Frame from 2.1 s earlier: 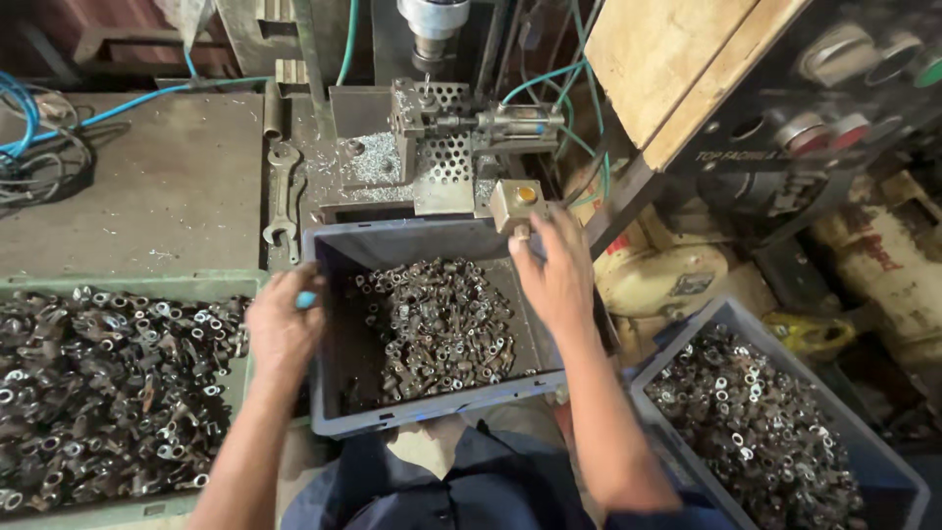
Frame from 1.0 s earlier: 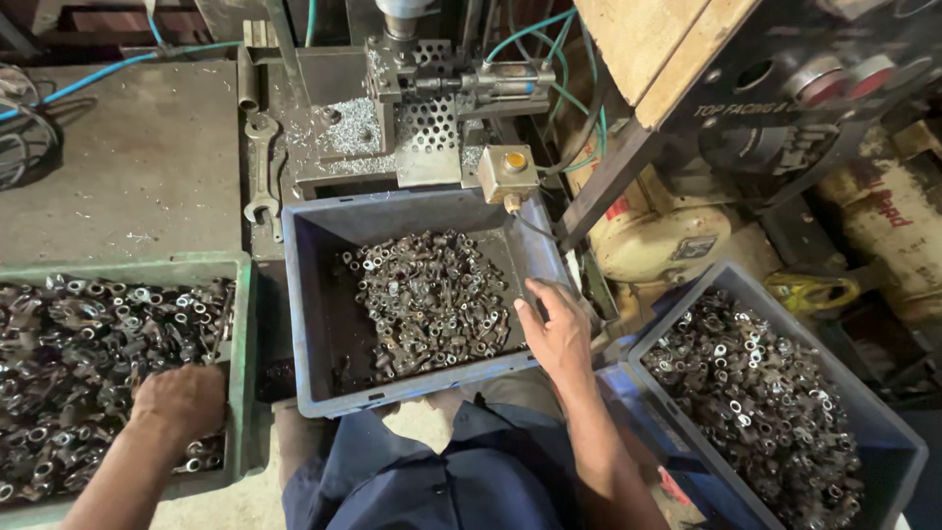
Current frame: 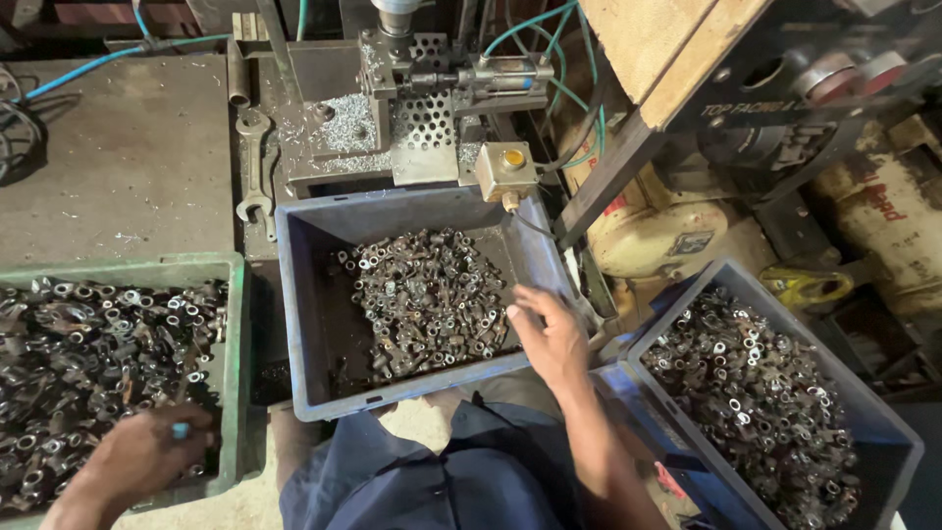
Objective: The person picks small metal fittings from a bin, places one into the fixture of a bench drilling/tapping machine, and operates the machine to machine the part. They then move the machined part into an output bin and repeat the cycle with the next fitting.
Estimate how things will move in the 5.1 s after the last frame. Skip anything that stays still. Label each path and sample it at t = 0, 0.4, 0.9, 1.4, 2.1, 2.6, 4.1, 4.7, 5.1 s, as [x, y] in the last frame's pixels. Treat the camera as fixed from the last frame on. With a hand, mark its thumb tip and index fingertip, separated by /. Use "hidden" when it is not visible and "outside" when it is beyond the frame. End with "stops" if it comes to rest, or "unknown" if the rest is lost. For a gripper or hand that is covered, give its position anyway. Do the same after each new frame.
blue-handled screwdriver: [181, 412] [295, 369] [362, 304] [356, 318] [381, 91] [387, 93] [326, 258] [188, 337] [191, 377]
small metal fitting: hidden [320, 321] [482, 295] [551, 275] [541, 277] [519, 273] [402, 76] stops
left hand: [200, 438]/[202, 421] [294, 376]/[302, 356] [377, 348]/[381, 313] [358, 338]/[353, 299] [364, 94]/[365, 86] [385, 121]/[379, 105] [334, 277]/[332, 259] [200, 379]/[200, 381] [193, 418]/[198, 407]
right hand: [511, 310]/[519, 286] [389, 346]/[369, 335] [482, 295]/[479, 280] [542, 282]/[551, 265] [529, 290]/[540, 264] [528, 292]/[525, 279] [500, 169]/[518, 154] [518, 315]/[529, 292] [515, 315]/[524, 294]

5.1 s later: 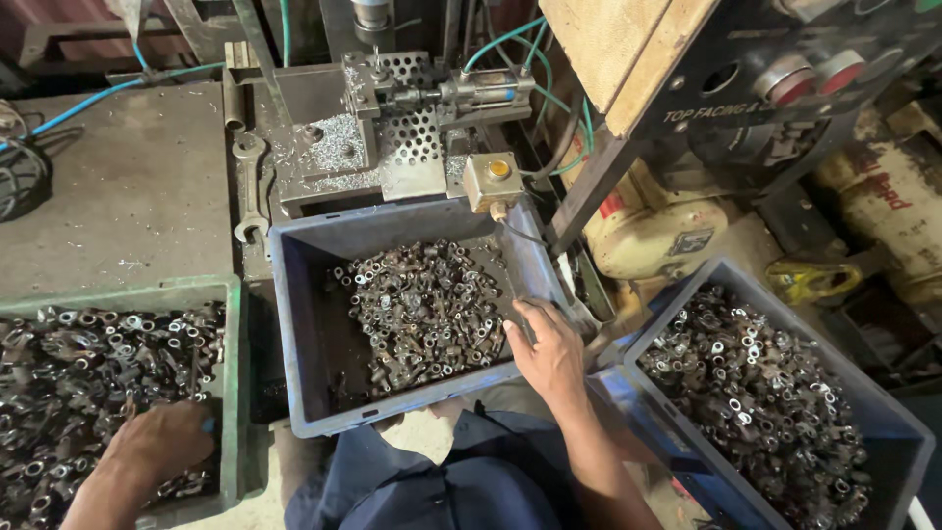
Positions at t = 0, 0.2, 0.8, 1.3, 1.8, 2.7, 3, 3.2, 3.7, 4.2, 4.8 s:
blue-handled screwdriver: [197, 397] [186, 426] [163, 415] [355, 341] [365, 324] [326, 280] [347, 132] [378, 114] [387, 109] [339, 90] [350, 301]
small metal fitting: hidden hidden [212, 407] [399, 366] [548, 280] [545, 278] [541, 276] [539, 276] [536, 276] [532, 270] [401, 117]
left hand: [200, 438]/[204, 426] [209, 453]/[212, 438] [207, 413]/[206, 408] [389, 372]/[390, 365] [370, 382]/[359, 320] [339, 272]/[336, 257] [330, 140]/[344, 123] [344, 111]/[338, 117] [354, 109]/[348, 108] [357, 119]/[356, 108] [350, 309]/[351, 283]
right hand: [511, 323]/[519, 302] [510, 323]/[518, 302] [453, 350]/[455, 323] [421, 372]/[417, 348] [544, 296]/[557, 275] [552, 292]/[555, 283] [545, 293]/[547, 285] [543, 297]/[545, 288] [540, 297]/[542, 286] [543, 280]/[544, 272] [428, 123]/[428, 121]

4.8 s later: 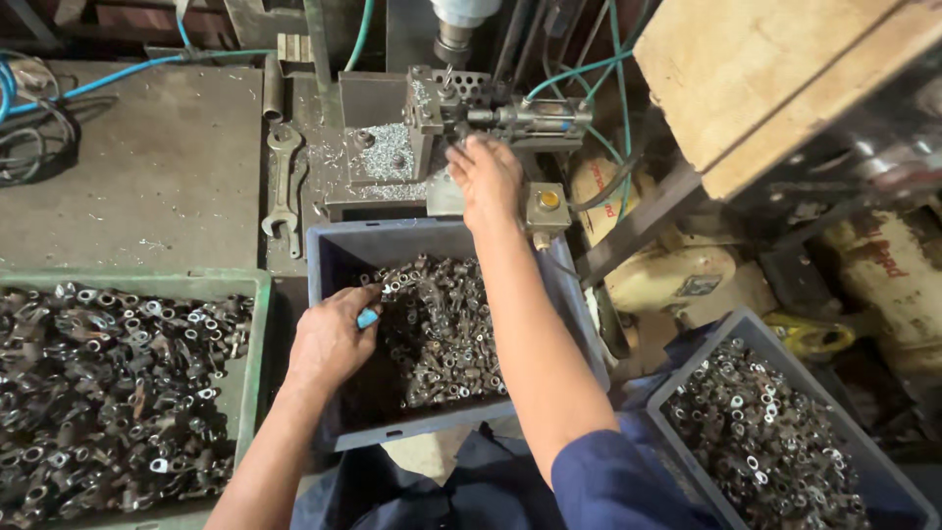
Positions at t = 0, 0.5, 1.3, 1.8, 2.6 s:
blue-handled screwdriver: [374, 309] [374, 311] [239, 291] [212, 344] [182, 366]
small metal fitting: [458, 135] [450, 115] stops
left hand: [373, 317]/[377, 291] [374, 311]/[378, 287] [252, 320]/[245, 298] [205, 388]/[207, 401] [180, 413]/[175, 427]
right hand: [471, 140]/[471, 139] [454, 168]/[462, 140] [529, 214]/[545, 193] [535, 349]/[548, 326] [529, 352]/[540, 330]

